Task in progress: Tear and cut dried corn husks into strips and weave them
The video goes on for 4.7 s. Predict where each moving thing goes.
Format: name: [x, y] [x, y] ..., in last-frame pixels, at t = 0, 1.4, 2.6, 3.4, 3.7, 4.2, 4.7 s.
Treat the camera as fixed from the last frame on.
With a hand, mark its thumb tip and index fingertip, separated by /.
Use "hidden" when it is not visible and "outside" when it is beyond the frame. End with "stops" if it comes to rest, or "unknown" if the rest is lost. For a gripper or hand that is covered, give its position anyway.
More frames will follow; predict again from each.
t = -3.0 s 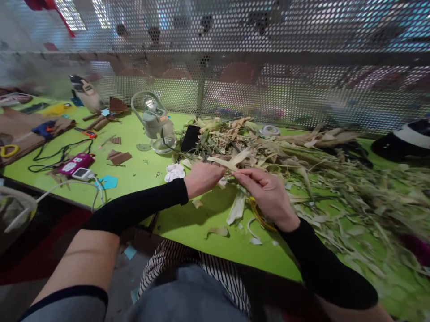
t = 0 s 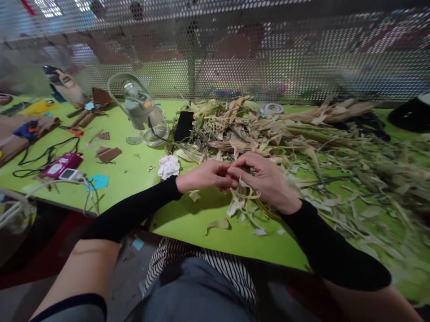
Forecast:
pale dried corn husk strip: [238, 185] [229, 180] [212, 186] [214, 187] [214, 189] [215, 183] [212, 182]
left hand: [238, 182]/[236, 179] [231, 172]/[226, 170] [213, 177]/[220, 176] [212, 177]/[224, 169] [209, 178]/[222, 172] [210, 175]/[221, 167] [218, 178]/[218, 180]
right hand: [231, 165]/[234, 170] [233, 170]/[233, 176] [219, 176]/[215, 180] [219, 177]/[219, 177] [219, 176]/[217, 172] [225, 175]/[223, 179] [219, 175]/[219, 178]

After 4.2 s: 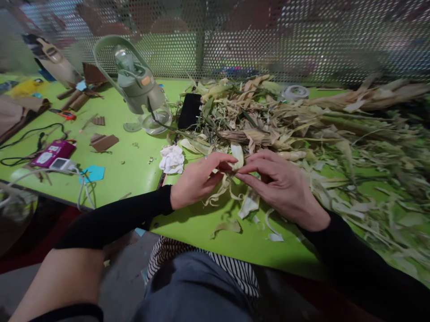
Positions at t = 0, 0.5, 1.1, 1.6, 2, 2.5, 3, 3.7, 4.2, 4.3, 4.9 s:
pale dried corn husk strip: [226, 181] [222, 180] [224, 181] [225, 179] [224, 176] [222, 171] [219, 167] [223, 179] [220, 183] [221, 183] [218, 177]
left hand: [220, 171]/[235, 163] [229, 175]/[228, 176] [229, 160]/[225, 171] [223, 155]/[221, 164] [223, 152]/[217, 161] [220, 151]/[216, 159] [221, 153]/[221, 162] [233, 167]/[228, 169] [232, 171]/[230, 166] [233, 171]/[229, 164] [233, 170]/[225, 157]
right hand: [239, 172]/[237, 176] [232, 172]/[231, 175] [229, 178]/[230, 183] [230, 181]/[231, 185] [228, 174]/[229, 178] [227, 175]/[229, 174] [233, 168]/[234, 167] [231, 175]/[231, 176] [227, 178]/[226, 172] [228, 174]/[224, 172] [230, 171]/[229, 174]

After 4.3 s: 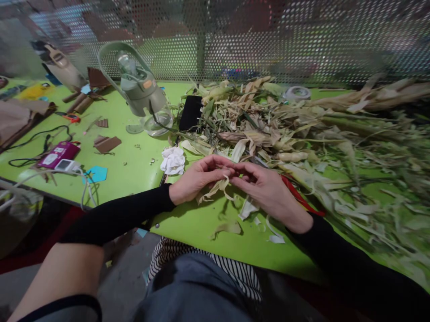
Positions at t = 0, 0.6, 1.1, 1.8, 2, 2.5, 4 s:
left hand: [233, 172]/[230, 165] [233, 171]/[225, 158] [227, 184]/[227, 173] [226, 177]/[224, 178] [223, 176]/[222, 178] [225, 175]/[223, 179] [228, 179]/[224, 180]
right hand: [228, 176]/[224, 173] [231, 173]/[229, 175] [231, 179]/[230, 185] [231, 174]/[244, 173] [229, 174]/[239, 172] [229, 175]/[228, 178] [234, 181]/[224, 178]

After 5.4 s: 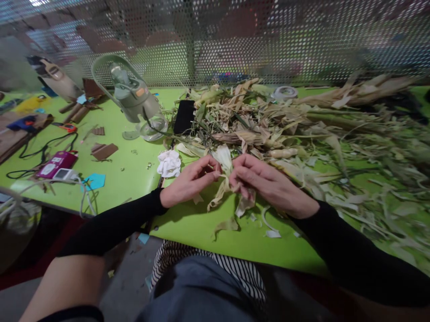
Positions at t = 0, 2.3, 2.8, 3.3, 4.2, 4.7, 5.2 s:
pale dried corn husk strip: [225, 177] [215, 92] [250, 92] [257, 97] [254, 116] [238, 128] [226, 165]
yellow and red handled scissors: hidden [300, 183] [302, 194] [307, 214] [291, 209] [284, 188] [280, 175]
left hand: [224, 173]/[217, 176] [213, 129]/[211, 122] [229, 133]/[230, 126] [238, 136]/[237, 129] [230, 143]/[232, 136] [232, 155]/[227, 153] [205, 173]/[210, 172]
right hand: [232, 166]/[236, 174] [300, 205]/[302, 205] unknown

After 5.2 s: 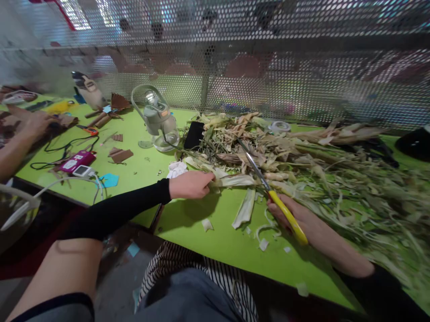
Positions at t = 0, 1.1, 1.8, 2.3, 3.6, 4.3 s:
pale dried corn husk strip: [227, 181] [242, 185] [246, 171] [248, 177] [229, 164] [230, 171]
yellow and red handled scissors: [271, 192] [309, 210] [309, 210] [309, 210] [265, 196] [260, 194]
left hand: [209, 186]/[213, 185] [236, 196]/[234, 206] [237, 176]/[229, 188] [240, 183]/[239, 196] [231, 163]/[233, 174] [234, 171]/[229, 181]
right hand: [256, 205]/[274, 208] [249, 168]/[235, 171] [245, 178]/[255, 166] [256, 171]/[268, 161] [259, 205]/[275, 202] [256, 204]/[271, 204]

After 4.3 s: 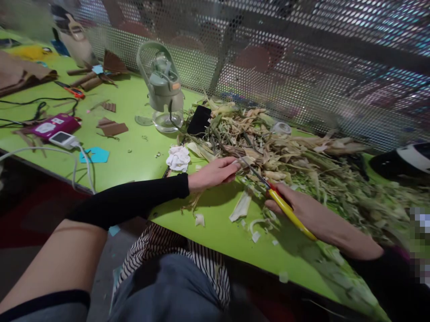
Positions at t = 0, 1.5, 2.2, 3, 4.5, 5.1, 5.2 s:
pale dried corn husk strip: [238, 164] [241, 165] [241, 167] [228, 168] [255, 174] stops
yellow and red handled scissors: [271, 191] [272, 199] [272, 202] hidden [309, 205] stops
left hand: [242, 164]/[235, 173] [244, 165]/[238, 177] [246, 167]/[239, 178] [232, 163]/[241, 162] [253, 186]/[245, 186] [245, 177]/[245, 179] [248, 180]/[245, 181]
right hand: [258, 199]/[269, 200] [256, 205]/[267, 210] [256, 208]/[270, 215] unknown

